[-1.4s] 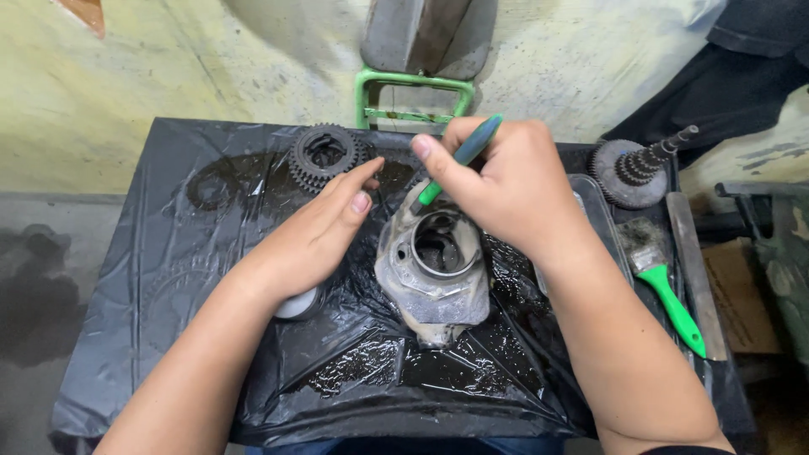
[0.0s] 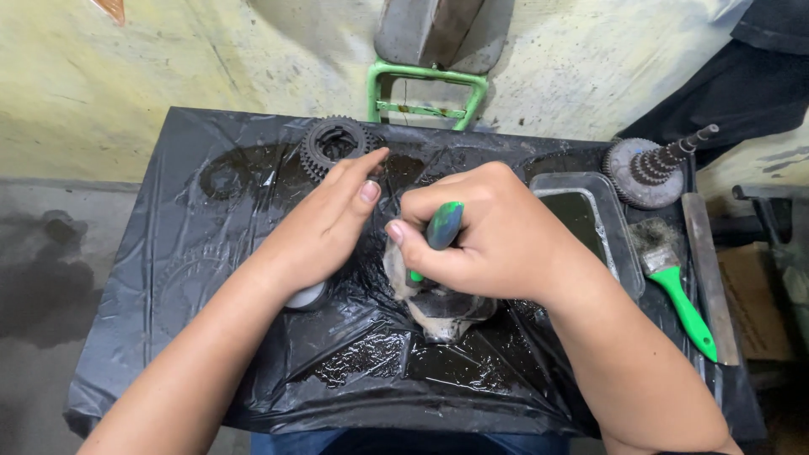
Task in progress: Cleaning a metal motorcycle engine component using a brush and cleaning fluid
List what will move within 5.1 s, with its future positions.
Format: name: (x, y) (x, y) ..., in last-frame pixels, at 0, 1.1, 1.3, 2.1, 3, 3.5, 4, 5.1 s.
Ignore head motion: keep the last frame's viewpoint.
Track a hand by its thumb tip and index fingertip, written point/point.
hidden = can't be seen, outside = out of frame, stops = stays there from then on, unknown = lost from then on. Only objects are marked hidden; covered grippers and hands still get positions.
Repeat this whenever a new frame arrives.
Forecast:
green and dark grey paintbrush with soapy bristles: (427, 253) (444, 261) (467, 284) (427, 208) (463, 172) (497, 164) (527, 145) (531, 135)
left hand: (372, 187)/(384, 152) (387, 147)/(422, 139) (386, 146)/(419, 138) (372, 138)/(411, 135) (375, 140)/(413, 137) (379, 142)/(414, 139) stops
right hand: (394, 228)/(444, 254) (410, 280)/(436, 256) (425, 277)/(461, 278) (403, 183)/(433, 198) (457, 123)/(489, 169) (482, 104)/(524, 160) (532, 70)/(547, 140) (551, 55)/(521, 106)

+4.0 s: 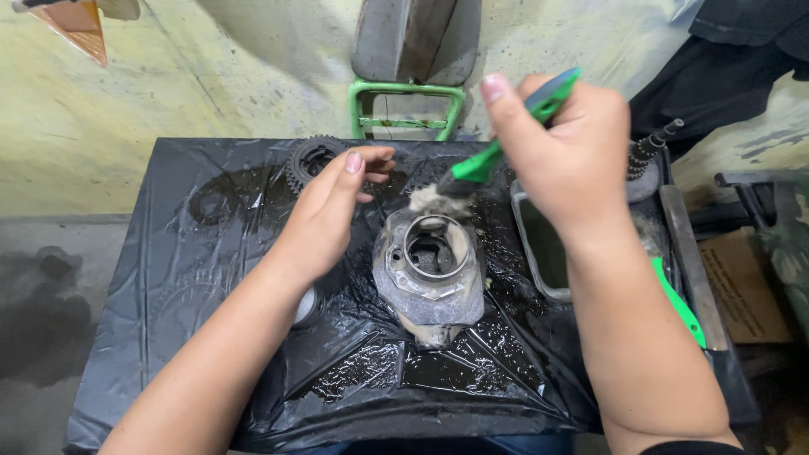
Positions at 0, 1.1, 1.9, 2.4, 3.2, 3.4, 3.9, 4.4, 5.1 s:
green and dark grey paintbrush with soapy bristles: (493, 152) (497, 142) (499, 148) (471, 144) (511, 151) (471, 151) (494, 166) (532, 171) (477, 215)
right hand: (490, 82)/(511, 146) (507, 67)/(486, 115) (511, 69)/(495, 136) (493, 76)/(460, 134) (538, 45)/(510, 131) (481, 79)/(461, 137) (491, 88)/(484, 159) (537, 75)/(524, 154) (455, 130)/(522, 201)

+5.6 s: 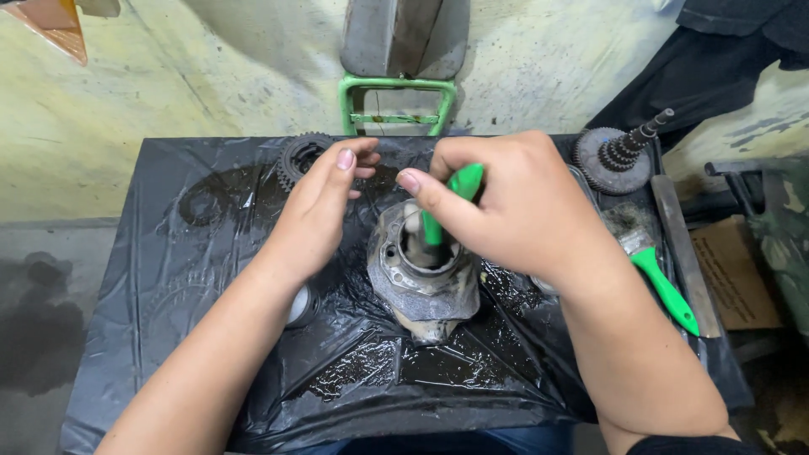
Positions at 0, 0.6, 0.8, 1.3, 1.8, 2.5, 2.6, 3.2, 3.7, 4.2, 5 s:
green and dark grey paintbrush with soapy bristles: (439, 222) (444, 232) (465, 233) (461, 220) (476, 218) (507, 209) (502, 207) (514, 197) (504, 151) (459, 160) (502, 143)
left hand: (347, 157)/(376, 144) (347, 156)/(377, 145) (348, 155)/(378, 146) (350, 156)/(379, 146) (351, 159)/(382, 150) (352, 159)/(381, 148) (352, 160)/(381, 148) (350, 160)/(380, 148) (350, 159)/(380, 148) (337, 153)/(361, 134) (345, 155)/(375, 144)
right hand: (407, 181)/(445, 211) (448, 230)/(432, 226) (477, 236)/(451, 239) (452, 235)/(459, 230) (476, 204)/(491, 218) (503, 190)/(519, 207) (498, 191)/(510, 205) (512, 169)/(509, 187) (499, 123)/(503, 138) (457, 134)/(461, 151) (492, 98)/(499, 133)

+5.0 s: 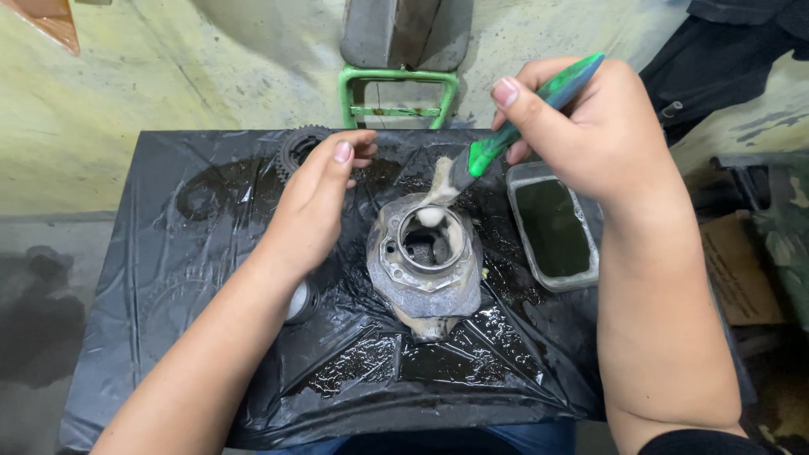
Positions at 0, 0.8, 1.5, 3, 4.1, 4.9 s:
green and dark grey paintbrush with soapy bristles: (506, 136) (474, 201) (462, 202) (515, 168) (487, 223) (504, 202)
right hand: (496, 90)/(502, 126) (445, 156)/(497, 198) (428, 157)/(481, 192) (504, 103)/(514, 153) (454, 190)/(495, 219) (485, 176)/(512, 207)

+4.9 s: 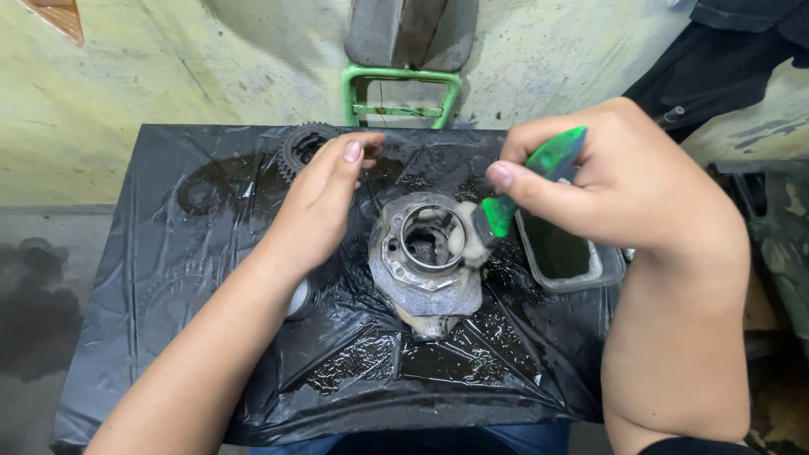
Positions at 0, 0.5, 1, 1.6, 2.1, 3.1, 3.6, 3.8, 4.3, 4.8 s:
green and dark grey paintbrush with soapy bristles: (511, 202) (456, 210) (473, 215) (494, 207) (515, 195) (498, 204) (548, 171) (499, 194) (516, 208) (488, 196)
right hand: (493, 176)/(519, 208) (426, 192)/(449, 218) (447, 183)/(490, 208) (470, 188)/(499, 206) (502, 160)/(504, 187) (472, 176)/(522, 204) (527, 142)/(544, 171) (469, 186)/(499, 201) (489, 181)/(530, 206) (471, 175)/(485, 194)

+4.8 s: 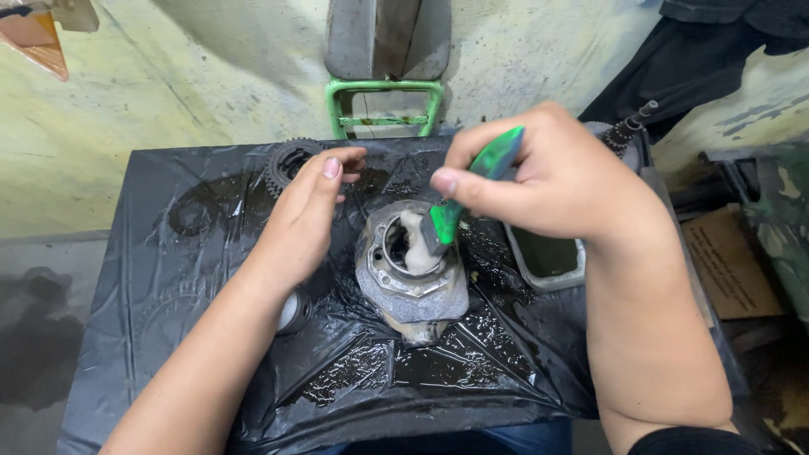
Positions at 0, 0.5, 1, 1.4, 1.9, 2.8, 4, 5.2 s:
green and dark grey paintbrush with soapy bristles: (458, 202) (490, 189) (476, 176) (485, 199) (462, 194) (501, 189) (428, 221) (435, 237)
right hand: (439, 183)/(455, 200) (474, 149)/(492, 190) (462, 155)/(479, 176) (466, 174)/(494, 196) (453, 173)/(460, 186) (481, 158)/(515, 194) (390, 195)/(447, 213) (403, 210)/(447, 229)

